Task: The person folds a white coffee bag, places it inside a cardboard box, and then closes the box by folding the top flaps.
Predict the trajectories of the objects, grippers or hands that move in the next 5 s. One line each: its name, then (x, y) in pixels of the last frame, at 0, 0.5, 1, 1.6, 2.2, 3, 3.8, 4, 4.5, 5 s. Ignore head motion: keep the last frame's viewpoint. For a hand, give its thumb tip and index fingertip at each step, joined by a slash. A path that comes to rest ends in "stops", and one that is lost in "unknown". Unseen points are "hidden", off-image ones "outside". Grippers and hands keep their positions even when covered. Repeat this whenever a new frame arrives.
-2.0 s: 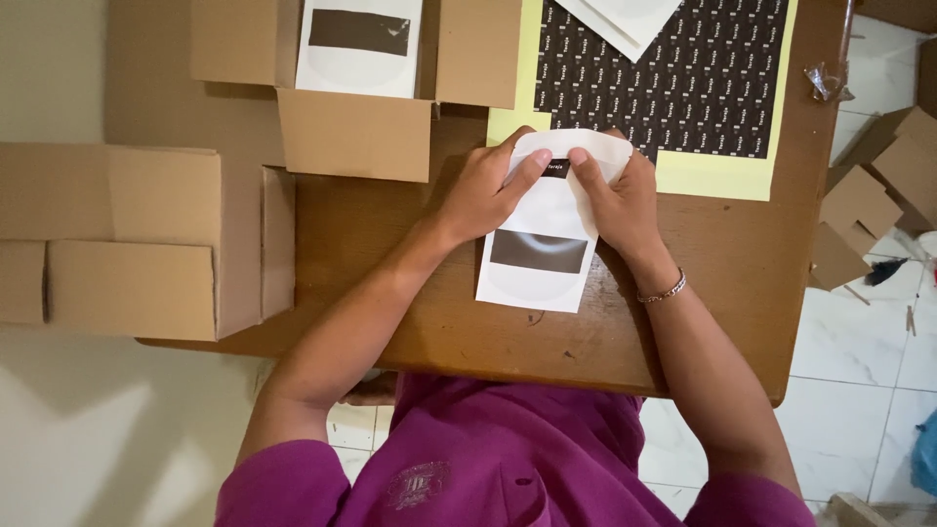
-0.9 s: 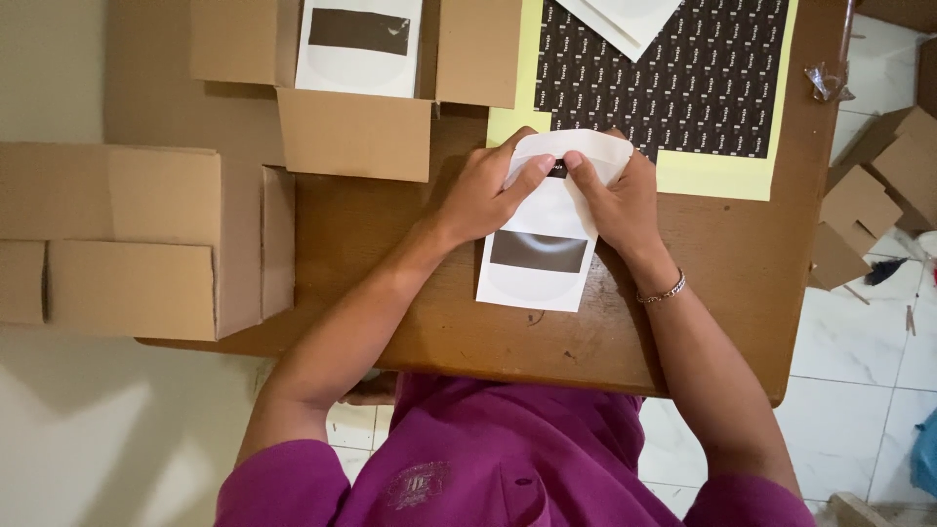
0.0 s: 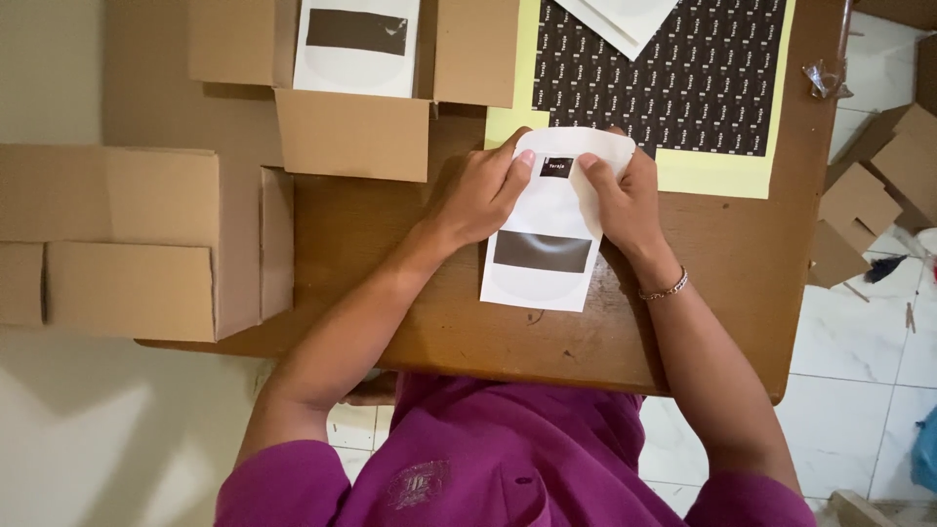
white coffee bag with black label: (549, 220) (580, 116) outside (356, 3) (356, 3) (356, 3) (356, 3) (356, 3) (435, 193) (436, 186)
brown cardboard box: (353, 62) (353, 62) (353, 62) (353, 62) (361, 31) (489, 135) (481, 228) (483, 225) (485, 220) (479, 219)
white coffee bag with dark window: (356, 38) (356, 38) (356, 38) (356, 38) (356, 38) (356, 38) (356, 38) (356, 38) (356, 38) (468, 174)
left hand: (528, 154)/(537, 149) (456, 107)/(495, 95) (552, 207)/(566, 203) (541, 164)/(555, 150) (447, 104)/(448, 55) (509, 323)/(555, 241) (462, 309)/(472, 339) (479, 267)/(533, 274) (479, 285)/(485, 283) (486, 323)/(506, 278)
right hand: (582, 152)/(585, 169) (616, 163)/(625, 158) (525, 17)/(528, 28) (607, 78)/(600, 73) (603, 104)/(599, 99) (645, 115)/(604, 94) (687, 116)/(613, 125) (690, 115)/(624, 136) (706, 121)/(636, 142) (704, 121)/(633, 146)

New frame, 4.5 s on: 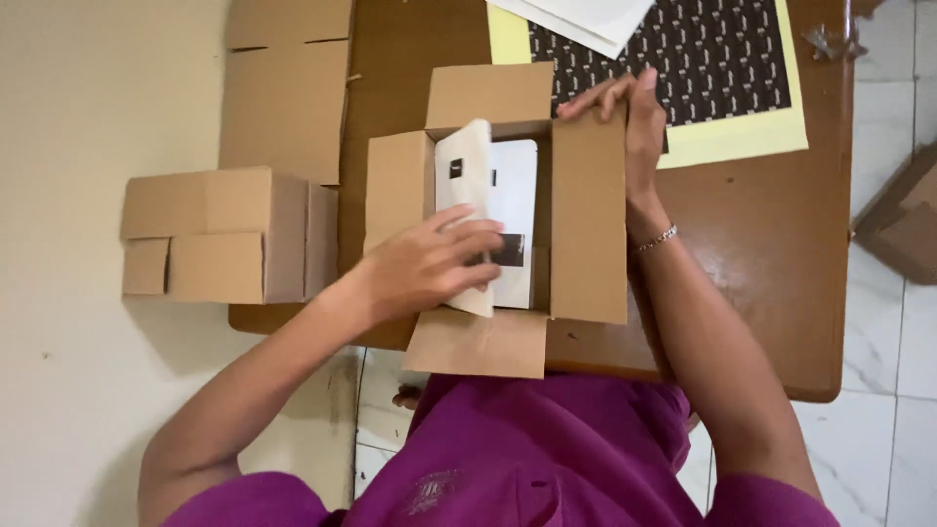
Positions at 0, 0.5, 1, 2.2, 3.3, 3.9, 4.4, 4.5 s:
brown cardboard box: (495, 220) (488, 219) (487, 221) (475, 220) (480, 221) (493, 217) (489, 238) (492, 238)
white coffee bag with dark window: (509, 220) (494, 200) hidden hidden hidden hidden hidden hidden
left hand: (489, 272)/(493, 268) (496, 302)/(509, 260) (370, 240)/(349, 200) (389, 285)/(396, 307) (441, 279)/(457, 244) (482, 255)/(485, 233) (508, 309)/(510, 270) (508, 304)/(505, 263)
right hand: (649, 78)/(601, 116) (643, 77)/(596, 119) (654, 83)/(577, 103) (501, 139)/(548, 61) (480, 260)/(461, 206) (538, 394)/(484, 305) (646, 225)/(623, 232) (631, 246)/(622, 246)

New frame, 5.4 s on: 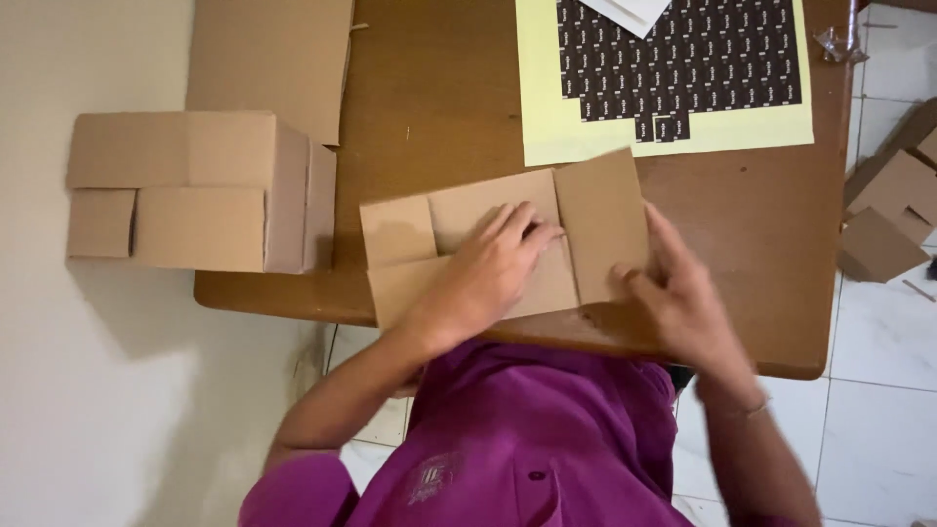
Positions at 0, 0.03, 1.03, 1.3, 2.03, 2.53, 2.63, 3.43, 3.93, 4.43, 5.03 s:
brown cardboard box: (483, 246) (486, 247) (582, 229) (579, 227) (578, 240) (576, 234) (579, 233) (583, 241) (575, 227) (547, 190) (555, 190)
left hand: (543, 245)/(556, 240) (545, 247)/(558, 238) (573, 172)/(571, 147) (571, 173)/(571, 163) (525, 196)/(539, 182) (550, 175)/(567, 163) (570, 193)/(588, 160) (554, 243)/(497, 170) (520, 243)/(474, 166) (491, 223)/(449, 165) (503, 214)/(459, 154)
right hand: (623, 273)/(637, 200) (629, 271)/(641, 198) (603, 128)/(646, 47) (631, 109)/(644, 75) (622, 150)/(633, 150) (602, 247)/(590, 175) (581, 262)/(589, 170) (638, 226)/(666, 172) (645, 196)/(670, 163) (621, 144)/(637, 108) (636, 152)/(623, 111)

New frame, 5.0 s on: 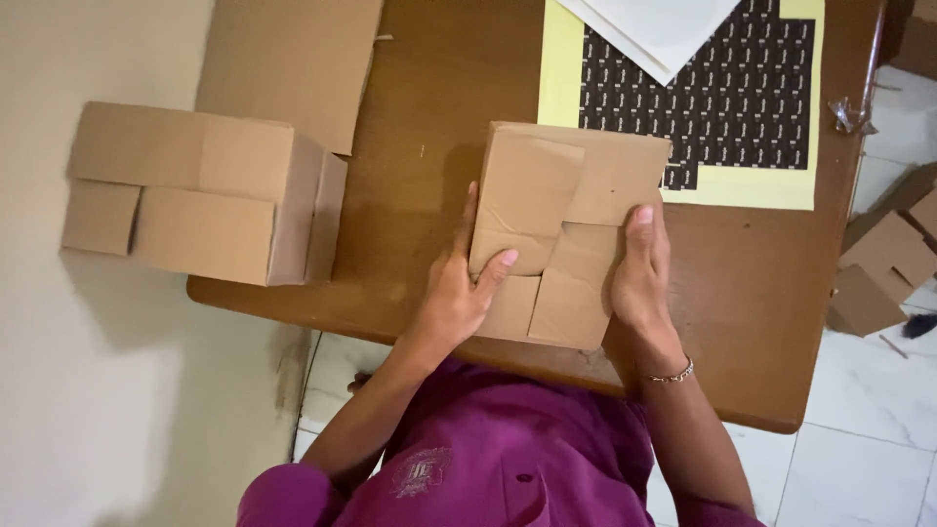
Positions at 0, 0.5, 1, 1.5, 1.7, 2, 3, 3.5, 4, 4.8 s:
brown cardboard box: (564, 234) (579, 234) (545, 287) (556, 273) (550, 286) (540, 357) (541, 327) (529, 262) (542, 154) (572, 238)
left hand: (510, 253)/(472, 187) (515, 246)/(485, 181) (490, 331)/(446, 224) (488, 358)/(438, 221) (479, 357)/(438, 237) (444, 338)/(457, 326) (497, 406)/(478, 297) (534, 312)/(499, 167) (439, 121)/(418, 66) (391, 207)/(445, 172)
right hand: (647, 209)/(637, 164) (666, 226)/(654, 173) (648, 279)/(605, 254) (601, 275)/(568, 248) (599, 287)/(567, 263) (615, 299)/(588, 277) (620, 297)/(581, 245) (578, 300)/(596, 205) (646, 160)/(650, 122) (722, 252)/(688, 200)

